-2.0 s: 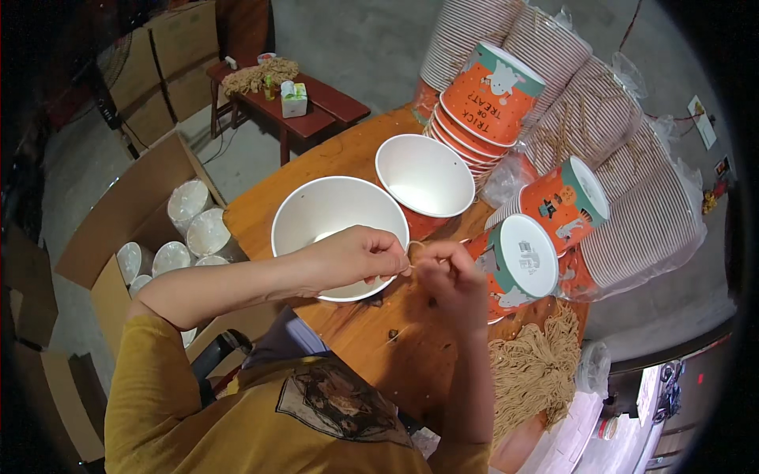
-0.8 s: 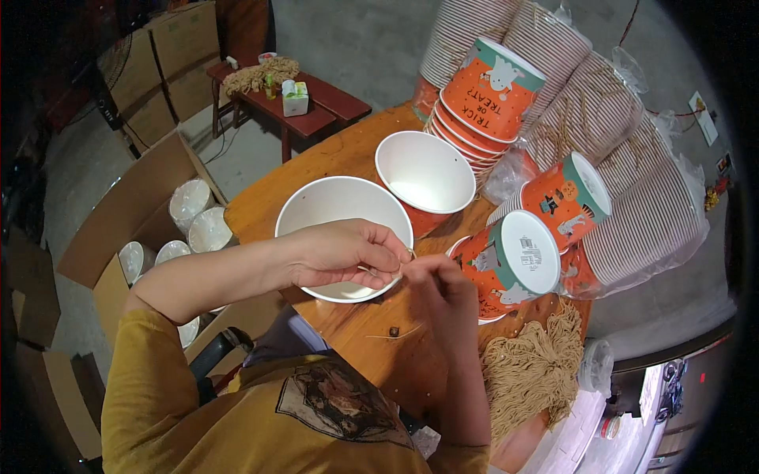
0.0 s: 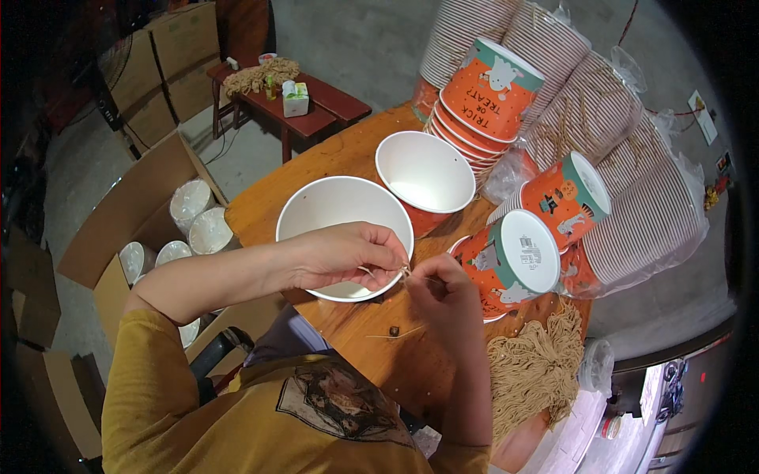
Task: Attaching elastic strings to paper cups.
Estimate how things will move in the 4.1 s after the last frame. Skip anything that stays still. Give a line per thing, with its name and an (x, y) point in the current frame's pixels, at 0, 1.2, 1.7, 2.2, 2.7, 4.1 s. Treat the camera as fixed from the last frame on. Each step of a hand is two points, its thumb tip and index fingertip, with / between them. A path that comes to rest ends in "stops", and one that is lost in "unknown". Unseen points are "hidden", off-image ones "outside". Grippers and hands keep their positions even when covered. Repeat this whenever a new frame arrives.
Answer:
left hand: (401, 259)/(403, 263) (400, 268)/(402, 257) (395, 281)/(396, 273) (392, 275)/(390, 269) (396, 274)/(399, 262) (402, 266)/(402, 262)
right hand: (404, 284)/(413, 278) (410, 269)/(410, 270) stops

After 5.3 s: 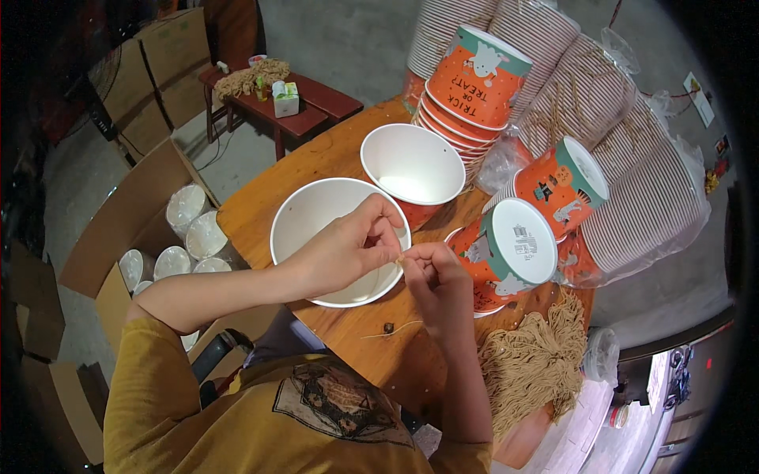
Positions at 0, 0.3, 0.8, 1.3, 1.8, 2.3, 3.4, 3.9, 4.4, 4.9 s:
left hand: (395, 255)/(394, 230) (395, 255)/(397, 230) (393, 260)/(398, 232) (396, 259)/(400, 235) (398, 258)/(401, 232) (398, 268)/(405, 244) (398, 259)/(405, 237) (397, 258)/(400, 240) (398, 270)/(405, 244) (384, 266)/(384, 261)

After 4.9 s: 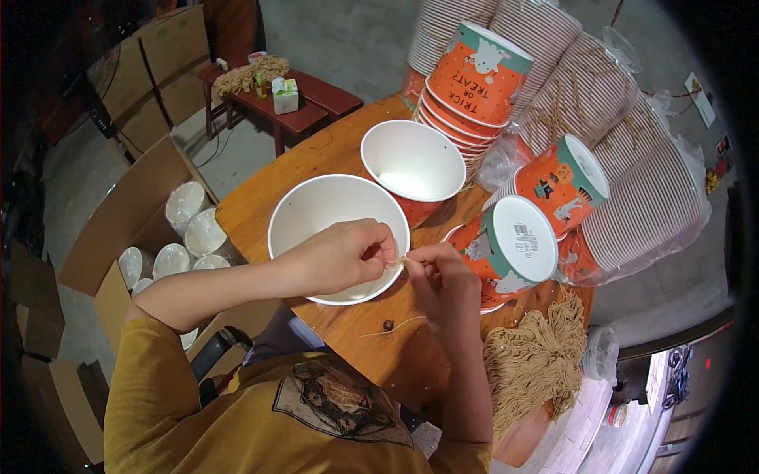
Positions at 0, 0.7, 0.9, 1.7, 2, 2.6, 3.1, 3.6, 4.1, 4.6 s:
orange paper bucket with white inside: (339, 238) (339, 238) (339, 238) (339, 238) (331, 242) (362, 245) (366, 243) (362, 244) (353, 234) (335, 218)
tan elastic string: (400, 261) (405, 264) (407, 262) (408, 268) (408, 277) (349, 250) (367, 247) (364, 254) (366, 237) (379, 217)
left hand: (383, 263)/(383, 258) (394, 262)/(389, 262) (394, 263)/(390, 263) (392, 268)/(378, 252) (350, 311)/(353, 290) (333, 276)/(326, 265) (333, 286)/(325, 275) (330, 312)/(334, 300) (280, 259)/(295, 251) (291, 197)/(309, 183)
right hand: (409, 264)/(418, 259) (413, 266)/(416, 252) (406, 269)/(411, 256) (426, 284)/(430, 279) (431, 277)/(433, 270) (361, 245)/(371, 245) (388, 232)/(400, 237) (384, 237)/(394, 243) (414, 230)/(405, 229) (461, 219)/(447, 208)

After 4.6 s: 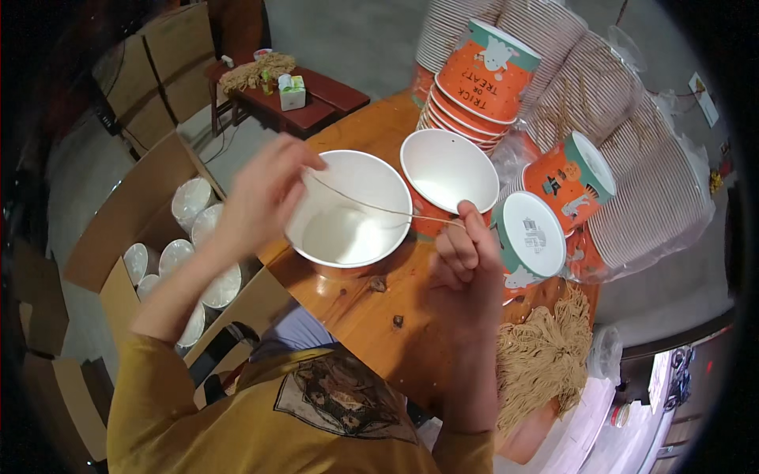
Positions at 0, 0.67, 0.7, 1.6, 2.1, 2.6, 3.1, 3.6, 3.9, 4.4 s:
tan elastic string: (391, 211) (400, 215) (401, 215) (401, 216) (400, 215) (399, 214) (401, 217) (411, 229) (412, 233) (422, 248)
left hand: (302, 190)/(320, 176) (368, 295)/(375, 270) (371, 294)/(377, 269) (370, 268)/(382, 242) (370, 265)/(384, 240) (372, 266)/(384, 241) (382, 247)/(378, 243) (401, 229)/(396, 233) (402, 242)/(406, 239) (413, 244)/(408, 248)
right hand: (472, 212)/(459, 202) (457, 235)/(452, 221) (451, 241)/(451, 221) (402, 271)/(412, 267) (390, 267)/(404, 263) (393, 263)/(406, 260) (393, 259)/(403, 257) (406, 252)/(414, 246) (402, 255)/(410, 248) (436, 248)/(435, 241)

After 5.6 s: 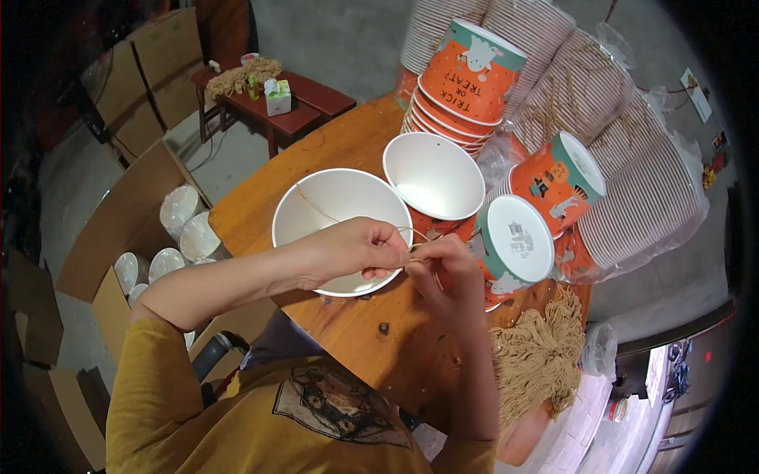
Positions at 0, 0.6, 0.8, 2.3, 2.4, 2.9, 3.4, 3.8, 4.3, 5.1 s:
tan elastic string: (414, 246) (409, 251) (412, 253) (400, 256) (401, 257) (398, 253) (400, 257) (400, 255) (400, 258) (403, 262)
left hand: (407, 258)/(401, 265) (397, 252)/(401, 248) (397, 260)/(400, 250) (391, 259)/(387, 258) (393, 263)/(386, 261) (380, 260)/(393, 243) (391, 260)/(386, 252) (393, 256)/(387, 244) (394, 255)/(394, 237) (395, 256)/(393, 235)
right hand: (416, 260)/(423, 255) (406, 270)/(414, 262) (418, 259)/(423, 257) (401, 263)/(408, 267) (401, 264)/(407, 267) (403, 265)/(411, 265) (400, 265)/(406, 263) (400, 268)/(405, 264) (408, 261)/(409, 256) (407, 271)/(414, 265)

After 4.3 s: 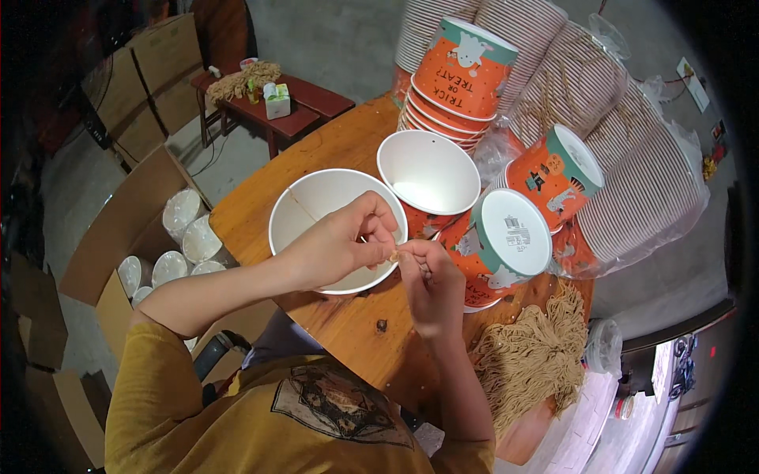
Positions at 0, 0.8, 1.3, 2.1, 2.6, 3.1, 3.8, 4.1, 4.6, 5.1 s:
left hand: (389, 250)/(388, 232) (389, 252)/(387, 230) (391, 256)/(386, 236) (389, 263)/(394, 249) (389, 261)/(390, 256) (391, 261)/(390, 255) (392, 265)/(387, 264) (384, 259)/(377, 259) stops
right hand: (403, 257)/(404, 252) (402, 267)/(409, 260) (394, 269)/(405, 258) (399, 265)/(402, 260) (398, 267)/(400, 262) (401, 264)/(405, 259) (402, 262)/(406, 259) (408, 262)/(411, 259) (414, 262)/(417, 258) (415, 265)/(417, 257)

